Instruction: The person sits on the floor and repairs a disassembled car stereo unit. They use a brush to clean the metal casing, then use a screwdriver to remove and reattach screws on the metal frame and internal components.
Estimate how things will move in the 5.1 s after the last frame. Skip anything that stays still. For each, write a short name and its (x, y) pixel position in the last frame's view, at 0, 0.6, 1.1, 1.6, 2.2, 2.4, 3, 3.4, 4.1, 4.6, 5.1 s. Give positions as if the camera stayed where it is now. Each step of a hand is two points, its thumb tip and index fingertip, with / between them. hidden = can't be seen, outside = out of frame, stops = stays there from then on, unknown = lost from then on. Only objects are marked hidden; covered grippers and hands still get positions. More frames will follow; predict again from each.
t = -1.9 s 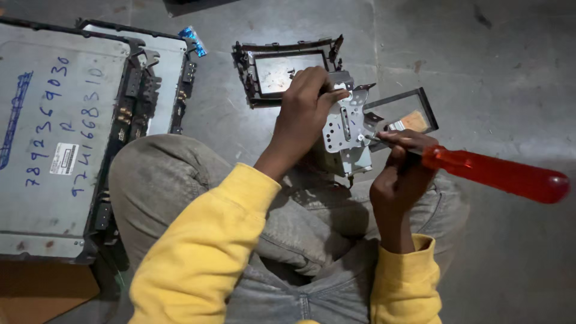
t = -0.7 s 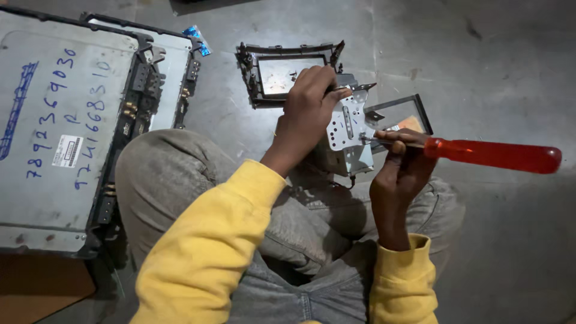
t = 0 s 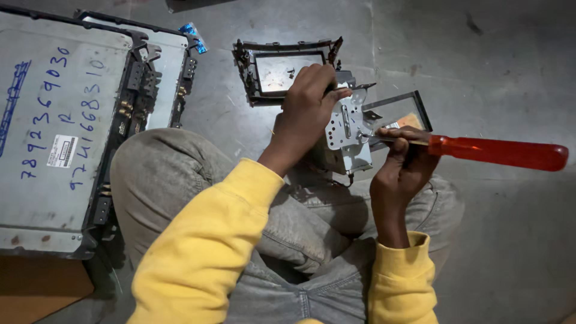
red-handled screwdriver: (468, 149) (466, 140) (391, 112) (399, 108) (381, 108) (382, 109) (466, 148) (461, 146) (442, 136) (425, 116) (419, 116)
left hand: (347, 92)/(330, 86) (349, 91)/(329, 86) (347, 89)/(329, 86) (345, 91)/(330, 86) (348, 93)/(336, 83) (348, 88)/(334, 81) (350, 87)/(331, 83) (350, 87)/(333, 82) (336, 95)/(323, 90) (330, 91)/(319, 86) (331, 93)/(322, 87)
right hand: (400, 138)/(408, 134) (400, 138)/(407, 136) (358, 138)/(372, 133) (360, 136)/(367, 133) (364, 142)/(366, 137) (365, 141)/(371, 135) (407, 135)/(400, 133) (406, 132)/(397, 132) (387, 131)/(383, 129) (368, 123)/(379, 119) (364, 119)/(377, 117)

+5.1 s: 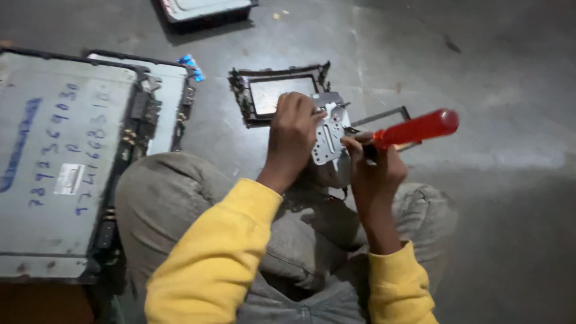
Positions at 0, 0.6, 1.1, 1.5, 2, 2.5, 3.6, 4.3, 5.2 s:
red-handled screwdriver: (402, 134) (400, 129) (404, 133) (415, 118) (406, 138) (404, 140) (452, 185) (460, 191) (454, 192)
left hand: (322, 115)/(314, 111) (321, 114)/(311, 112) (323, 116)/(312, 114) (336, 131)/(337, 111) (359, 156)/(355, 146) (357, 156)/(355, 147) (328, 130)/(341, 124) (332, 148)/(335, 144) (351, 161)/(353, 162)
right hand: (353, 139)/(365, 136) (361, 142)/(365, 130) (355, 142)/(362, 140) (358, 139)/(368, 134) (475, 113)/(450, 116) (490, 114)/(431, 128) (571, 219)/(513, 218) outside/(524, 223) outside/(516, 223)

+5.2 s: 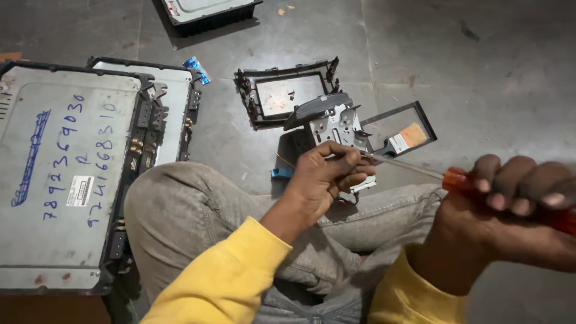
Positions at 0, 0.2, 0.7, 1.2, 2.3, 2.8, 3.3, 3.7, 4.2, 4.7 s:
red-handled screwdriver: (464, 182) (459, 180) (467, 184) (463, 183) (386, 131) (388, 79) (389, 68) (397, 73) (393, 71) (380, 86)
car stereo unit with metal brackets: (328, 147) (328, 147) (328, 147) (328, 147) (315, 144) (316, 142) (323, 132) (327, 127) (326, 126) (319, 134)
left hand: (353, 154)/(356, 154) (349, 151)/(353, 154) (354, 156)/(359, 157) (355, 154)/(359, 158) (323, 144)/(333, 119) (312, 127)/(317, 109) (357, 105)/(354, 96) (332, 113)/(344, 93) (324, 117)/(342, 83) (339, 136)/(341, 95)
right hand: outside/(532, 214) outside/(524, 214) outside/(537, 214) outside/(537, 214) (462, 127)/(423, 140) (372, 82)/(433, 29) (380, 71)/(432, 15) (385, 73)/(442, 28) (380, 88)/(408, 79) (420, 80)/(431, 102)

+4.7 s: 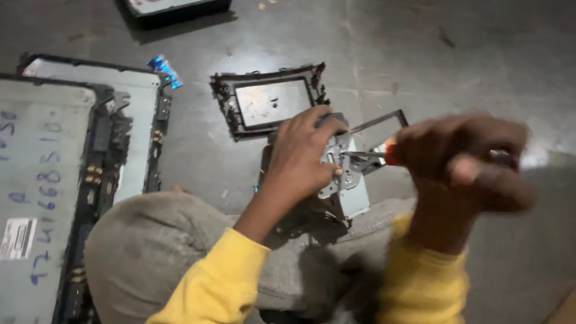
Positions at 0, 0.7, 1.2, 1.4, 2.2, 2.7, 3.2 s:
red-handled screwdriver: (410, 155) (430, 144) (492, 159) (453, 141) (435, 144) (468, 155) (305, 205)
car stereo unit with metal brackets: (319, 173) (320, 161) (320, 169) (314, 169) (267, 175) (276, 180) (276, 180)
left hand: (339, 172)/(344, 128) (341, 164)/(347, 125) (328, 152)/(308, 154) (322, 151)/(312, 160) (316, 145)/(309, 154) (306, 144)/(300, 133) (260, 189)/(262, 180)
right hand: (469, 171)/(468, 182) (528, 130)/(481, 155) (484, 146)/(480, 163) (438, 138)/(448, 140) (461, 123)/(458, 124) (467, 168)/(462, 157) (310, 219)/(310, 208)

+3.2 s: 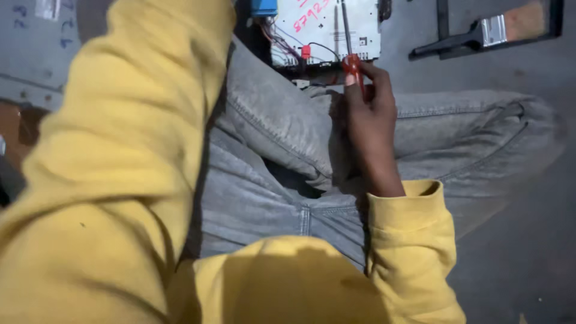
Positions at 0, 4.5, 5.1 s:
red-handled screwdriver: (352, 63) hidden outside
left hand: (302, 31)/(307, 23) outside outside

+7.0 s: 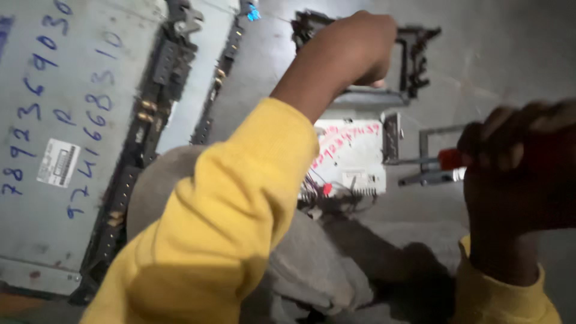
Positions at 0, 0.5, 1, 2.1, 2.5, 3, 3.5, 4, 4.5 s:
red-handled screwdriver: (468, 158) (483, 232) (478, 212) (455, 187) (454, 185) (441, 197) outside (401, 192) (406, 181)
car stereo unit with metal brackets: (346, 147) (343, 148) (338, 139) (331, 142) (330, 141) (334, 137) (350, 122) (325, 120) (325, 123)
left hand: (371, 75)/(374, 55) (351, 133)/(359, 100) (346, 110)/(354, 97) (398, 84)/(383, 82) (383, 101)/(383, 82) (387, 98)/(390, 79) (403, 78)/(418, 45) (381, 135)/(375, 137) (388, 136)/(382, 135)
right hand: (558, 142)/(512, 153) outside/(545, 215) (527, 170)/(510, 170) (483, 153)/(463, 160) (482, 152)/(465, 159) (430, 155)/(452, 169) (561, 219)/outside (389, 207)/(410, 190) (398, 194)/(412, 177)

